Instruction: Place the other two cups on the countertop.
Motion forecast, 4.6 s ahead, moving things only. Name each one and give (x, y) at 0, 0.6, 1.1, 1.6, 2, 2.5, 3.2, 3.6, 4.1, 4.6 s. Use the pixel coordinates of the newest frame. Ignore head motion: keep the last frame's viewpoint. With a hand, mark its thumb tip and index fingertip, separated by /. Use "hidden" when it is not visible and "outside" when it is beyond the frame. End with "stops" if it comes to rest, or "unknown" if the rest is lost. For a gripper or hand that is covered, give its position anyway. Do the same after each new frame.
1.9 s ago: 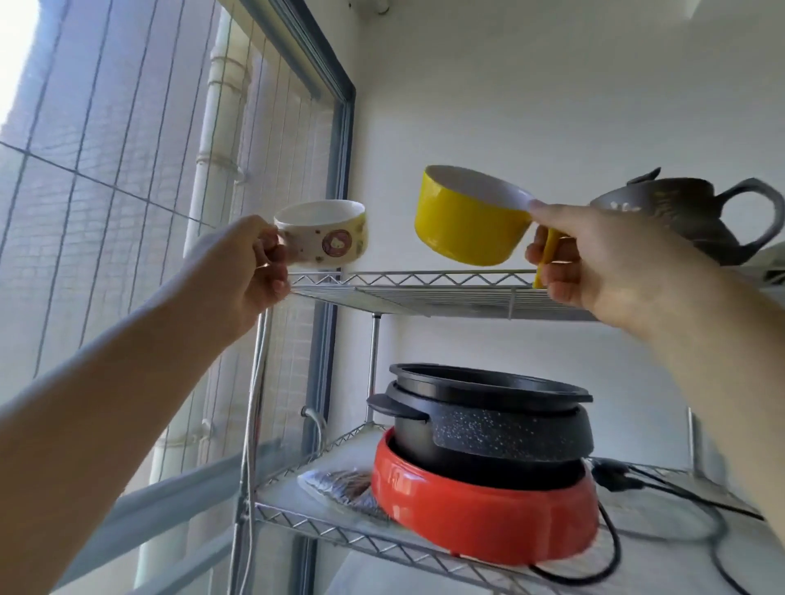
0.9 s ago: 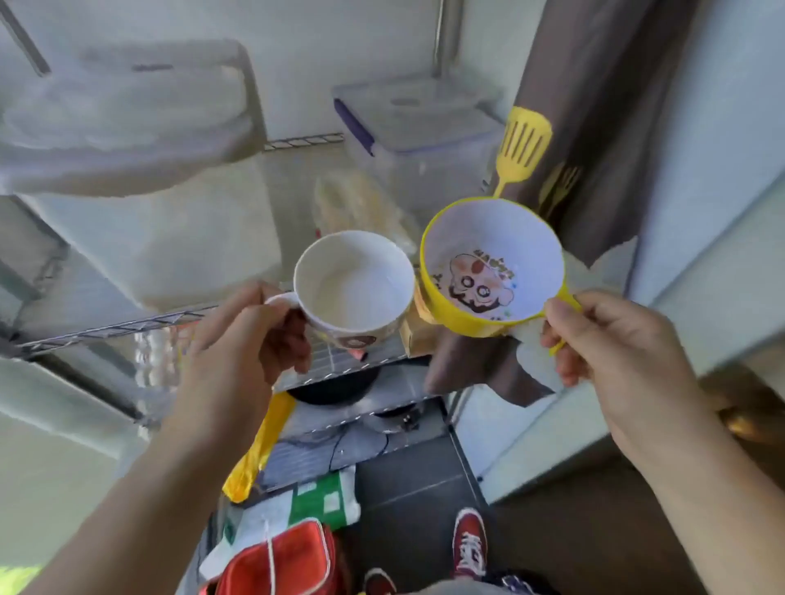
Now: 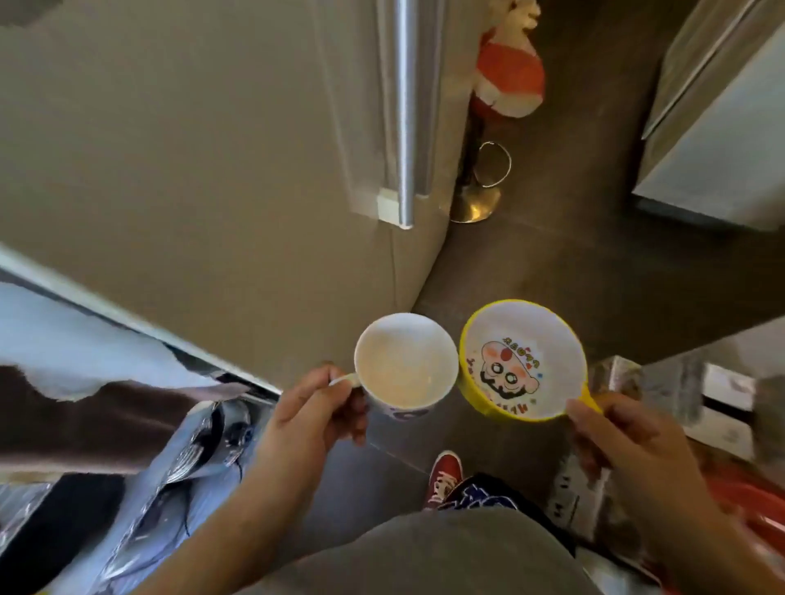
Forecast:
white mug with cartoon print: (406, 364) (529, 243) (624, 142) (741, 89) (756, 49) outside outside outside outside outside
yellow cup with cartoon face inside: (521, 361) (649, 235) (737, 184) outside outside outside outside outside outside outside
left hand: (348, 390)/(356, 405) (483, 245)/(506, 256) (587, 144)/(600, 153) (707, 85)/(718, 92) (732, 44)/(737, 49) outside outside outside outside outside
right hand: (572, 405)/(566, 432) (682, 257)/(659, 284) (759, 206)/(742, 220) outside outside outside outside outside outside outside

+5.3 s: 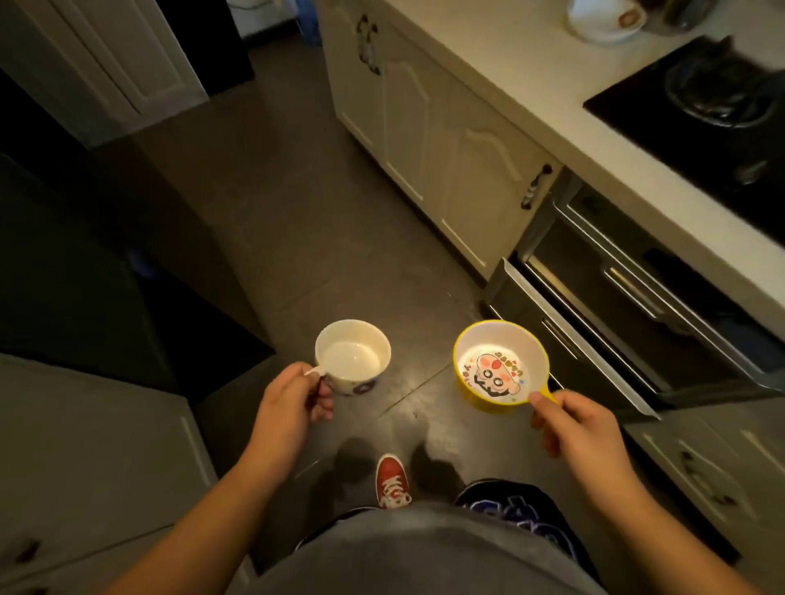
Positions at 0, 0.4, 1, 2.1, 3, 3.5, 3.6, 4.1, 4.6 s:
white mug with cartoon print: (352, 356) (407, 235) (344, 150) outside outside outside outside outside outside
yellow cup with cartoon face inside: (500, 366) (527, 259) (424, 117) outside outside outside outside outside outside
left hand: (312, 373)/(327, 389) (378, 239)/(393, 242) (320, 145)/(336, 149) outside outside outside outside outside outside
right hand: (532, 394)/(537, 426) (553, 278)/(558, 303) (447, 124)/(454, 137) outside outside outside outside outside outside

